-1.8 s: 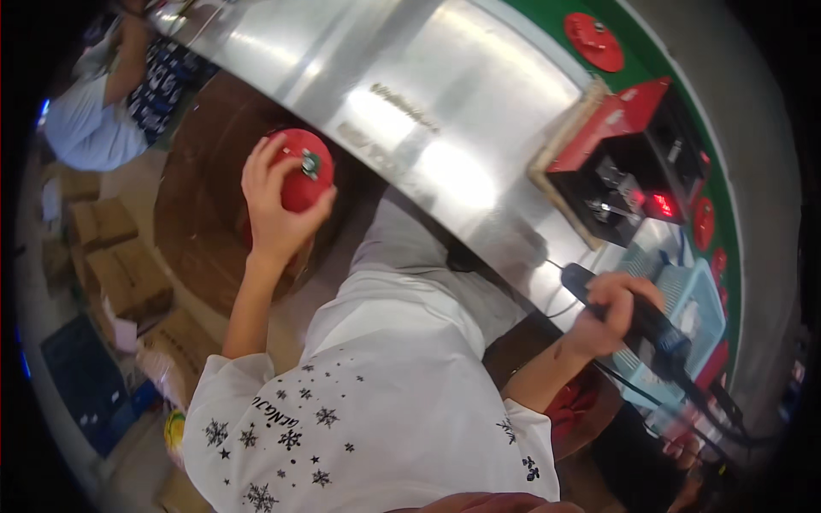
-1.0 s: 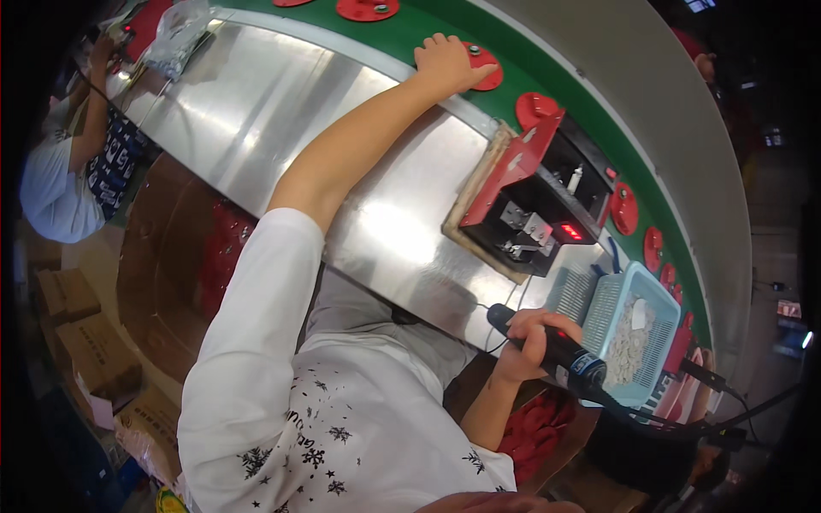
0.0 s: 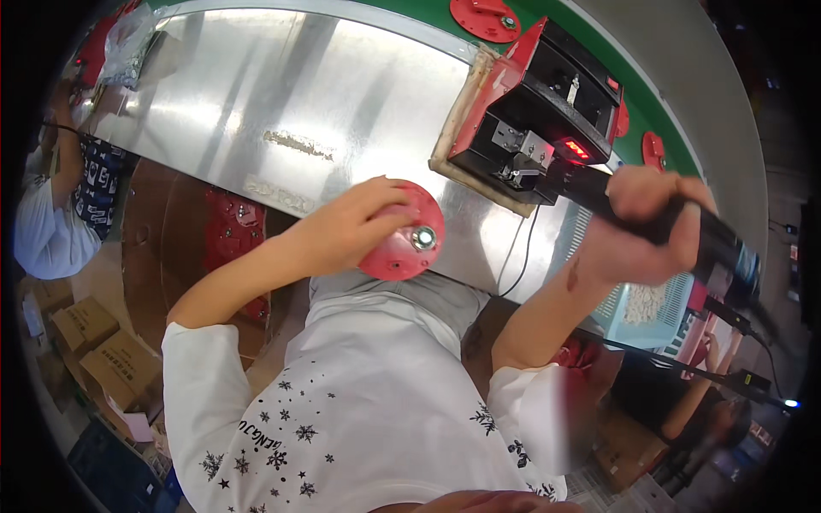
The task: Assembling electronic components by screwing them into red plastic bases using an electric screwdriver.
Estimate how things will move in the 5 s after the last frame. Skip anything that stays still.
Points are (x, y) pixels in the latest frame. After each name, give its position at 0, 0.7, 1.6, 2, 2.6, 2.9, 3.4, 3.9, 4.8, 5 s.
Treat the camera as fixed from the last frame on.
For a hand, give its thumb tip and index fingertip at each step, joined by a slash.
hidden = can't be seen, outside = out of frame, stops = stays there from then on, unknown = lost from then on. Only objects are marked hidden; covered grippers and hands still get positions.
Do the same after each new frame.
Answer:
black electric screwdriver: (654, 221) (630, 183) (584, 252) (580, 253) (570, 243) (571, 243) (633, 203) (635, 186) (572, 266) (570, 265)
round red plastic base: (399, 231) (440, 222) stops
left hand: (386, 230)/(410, 211) (459, 253)/(462, 234) (466, 252)/(462, 245) (469, 253)/(461, 241) (469, 251)/(459, 243) (469, 254)/(456, 244) (467, 253)/(456, 244) (461, 274)/(459, 244) (459, 275)/(466, 240) (459, 275)/(466, 240)
right hand: (694, 225)/(680, 182) (656, 155)/(642, 135) (602, 242)/(594, 213) (586, 238)/(584, 206) (563, 222)/(556, 215) (592, 241)/(577, 212) (666, 172)/(658, 136) (674, 155)/(657, 130) (606, 260)/(597, 235) (605, 260)/(598, 233)

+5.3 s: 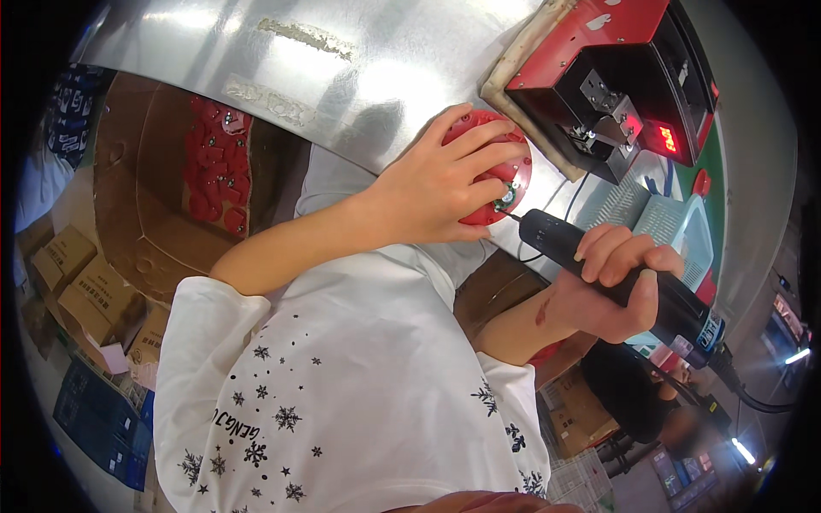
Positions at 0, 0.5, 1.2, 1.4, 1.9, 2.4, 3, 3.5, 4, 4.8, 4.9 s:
black electric screwdriver: (622, 276) (601, 298) (637, 317) (637, 275) (627, 274) (617, 285) (717, 306) (741, 238) (716, 254) (647, 263) (646, 265)
round red plastic base: (481, 167) (480, 166) (454, 161) (344, 134) hidden hidden hidden hidden hidden hidden hidden
round red plastic base: hidden hidden hidden outside outside outside (395, 72) (474, 179) (479, 172) stops
left hand: (483, 228)/(501, 193) (484, 221)/(496, 192) (467, 215)/(472, 182) (374, 183)/(362, 145) (247, 79)/(220, 54) outside (365, 66)/(389, 20) (467, 176)/(493, 146) (497, 210)/(510, 189) (496, 207)/(496, 196) (497, 208)/(498, 196)
right hand: (650, 287)/(654, 252) (601, 295)/(608, 270) (667, 348)/(682, 291) (659, 279)/(658, 244) (634, 258)/(641, 236) (614, 262)/(628, 248) (741, 357)/(756, 305) (753, 225)/(756, 185) (755, 250)/(745, 217) (670, 255)/(670, 224) (659, 253)/(664, 223)

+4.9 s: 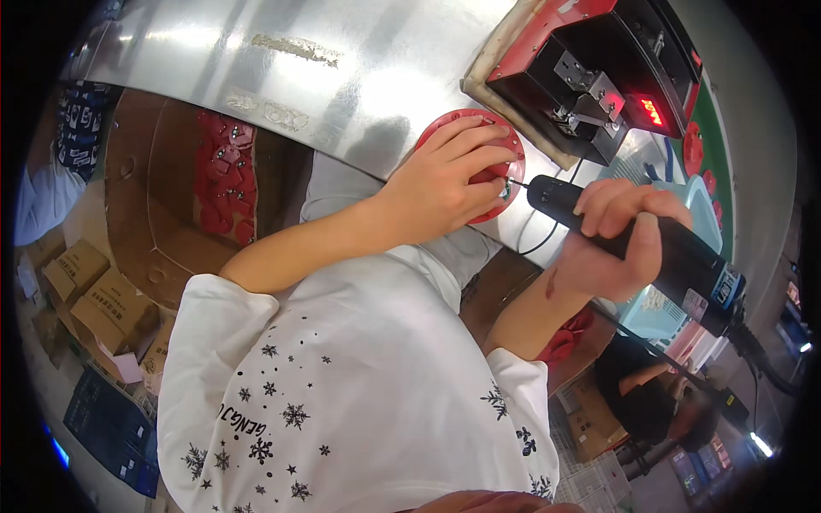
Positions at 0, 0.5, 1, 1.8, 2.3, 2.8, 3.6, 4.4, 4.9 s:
black electric screwdriver: (639, 241) (639, 227) (638, 236) (722, 189) (694, 215) (623, 261) (605, 280) (622, 265) (615, 272)
round red plastic base: (472, 164) (472, 163) (474, 163) (474, 164) (475, 165) (475, 165) (474, 167) (174, 178) hidden
left hand: (491, 201)/(491, 189) (498, 207)/(489, 190) (501, 203)/(492, 191) (498, 203)/(488, 192) (479, 226)/(494, 188) (481, 225)/(496, 186) (488, 222)/(496, 189) (219, 163)/(186, 151) unknown
right hand: (651, 227)/(652, 195) (652, 206)/(636, 196) (636, 214)/(629, 193) (765, 199)/(755, 139) (745, 220)/(737, 159) (655, 264)/(655, 233) (607, 276)/(612, 253) (611, 250)/(628, 212) (606, 260)/(622, 230)

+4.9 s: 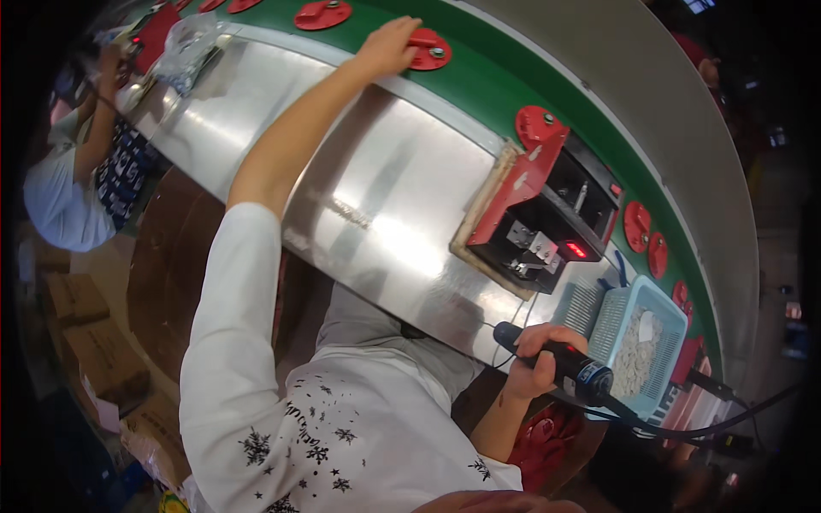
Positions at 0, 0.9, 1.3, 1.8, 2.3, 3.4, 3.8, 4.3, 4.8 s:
black electric screwdriver: (554, 360) (633, 301) (621, 291) (619, 290) (565, 337) (560, 325) (555, 323) (609, 339) (611, 281)
round red plastic base: (422, 49) (414, 275) (446, 301) stops
left hand: (416, 47)/(417, 25) (403, 269)/(419, 239) (448, 305)/(462, 277) (460, 321)/(467, 301) (469, 321)/(461, 315) (470, 320)/(460, 314) (473, 322)/(460, 314) (469, 324)/(462, 316) (466, 325)/(463, 313)
right hand: (545, 353)/(558, 332) (665, 300)/(659, 268) (636, 261)/(632, 248) (652, 265)/(636, 257) (589, 329)/(581, 307) (575, 315)/(564, 302) (551, 309)/(546, 303) (653, 345)/(648, 312) (620, 270)/(615, 240)

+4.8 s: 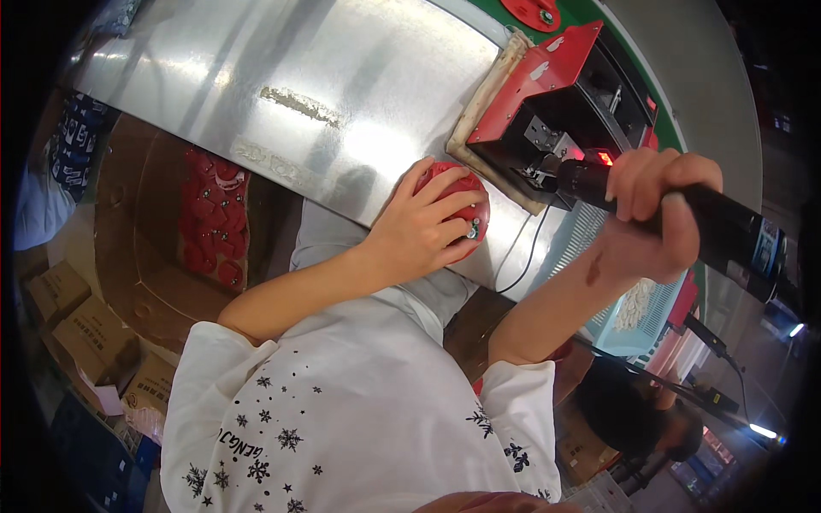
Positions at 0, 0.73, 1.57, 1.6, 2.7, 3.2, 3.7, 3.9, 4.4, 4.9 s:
black electric screwdriver: (673, 213) (581, 280) (565, 298) (568, 301) (580, 289) (565, 295) (574, 294) (607, 295) (675, 238) (679, 196)
round red plastic base: hidden hidden hidden hidden outside outside outside (415, 48) (433, 229) (463, 223)
left hand: (465, 244)/(462, 230) (452, 262)/(463, 227) (458, 264)/(471, 226) (457, 264)/(471, 227) (349, 78)/(336, 46) outside outside (380, 34)/(404, 2) (407, 218)/(444, 196) (458, 239)/(482, 213)
right hand: (687, 203)/(680, 162) (614, 280)/(607, 251) (563, 292)/(562, 273) (563, 291)/(561, 273) (571, 266)/(583, 251) (549, 266)/(566, 257) (557, 270)/(574, 257) (605, 288)/(611, 262) (703, 228)/(691, 192) (709, 180)/(692, 145)

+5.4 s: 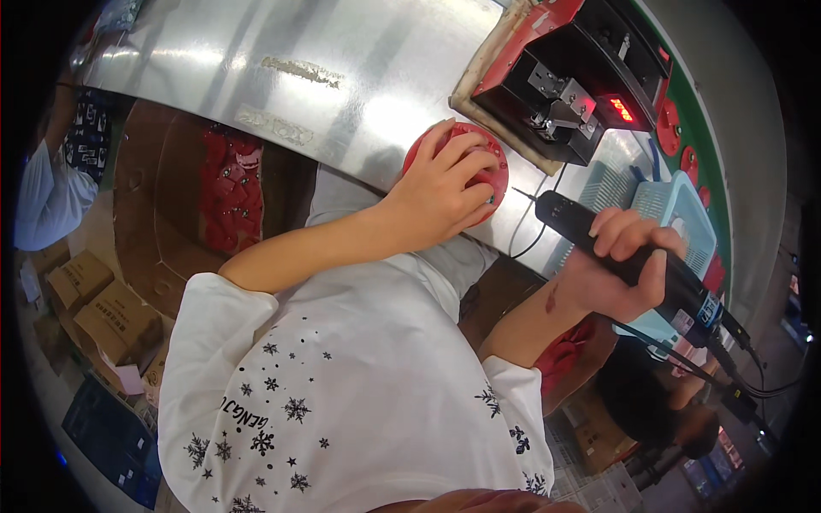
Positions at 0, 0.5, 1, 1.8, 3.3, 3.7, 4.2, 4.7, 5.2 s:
black electric screwdriver: (631, 258) (621, 251) (613, 235) (603, 212) (674, 212) (725, 192) (681, 193) (692, 135) (640, 248)
left hand: (486, 208)/(477, 195) (484, 207)/(485, 188) (484, 207)/(477, 194) (493, 211)/(488, 192) (486, 211)/(479, 192) (485, 210)/(478, 191) (486, 211)/(479, 192) (484, 213)/(483, 189) (469, 225)/(485, 188)
right hand: (660, 266)/(663, 229) (652, 254)/(648, 220) (648, 238)/(641, 202) (608, 191)/(602, 197) (736, 236)/(731, 182) (785, 259)/(771, 220) (737, 194)/(724, 156) (732, 119)/(707, 83) (688, 253)/(688, 214)

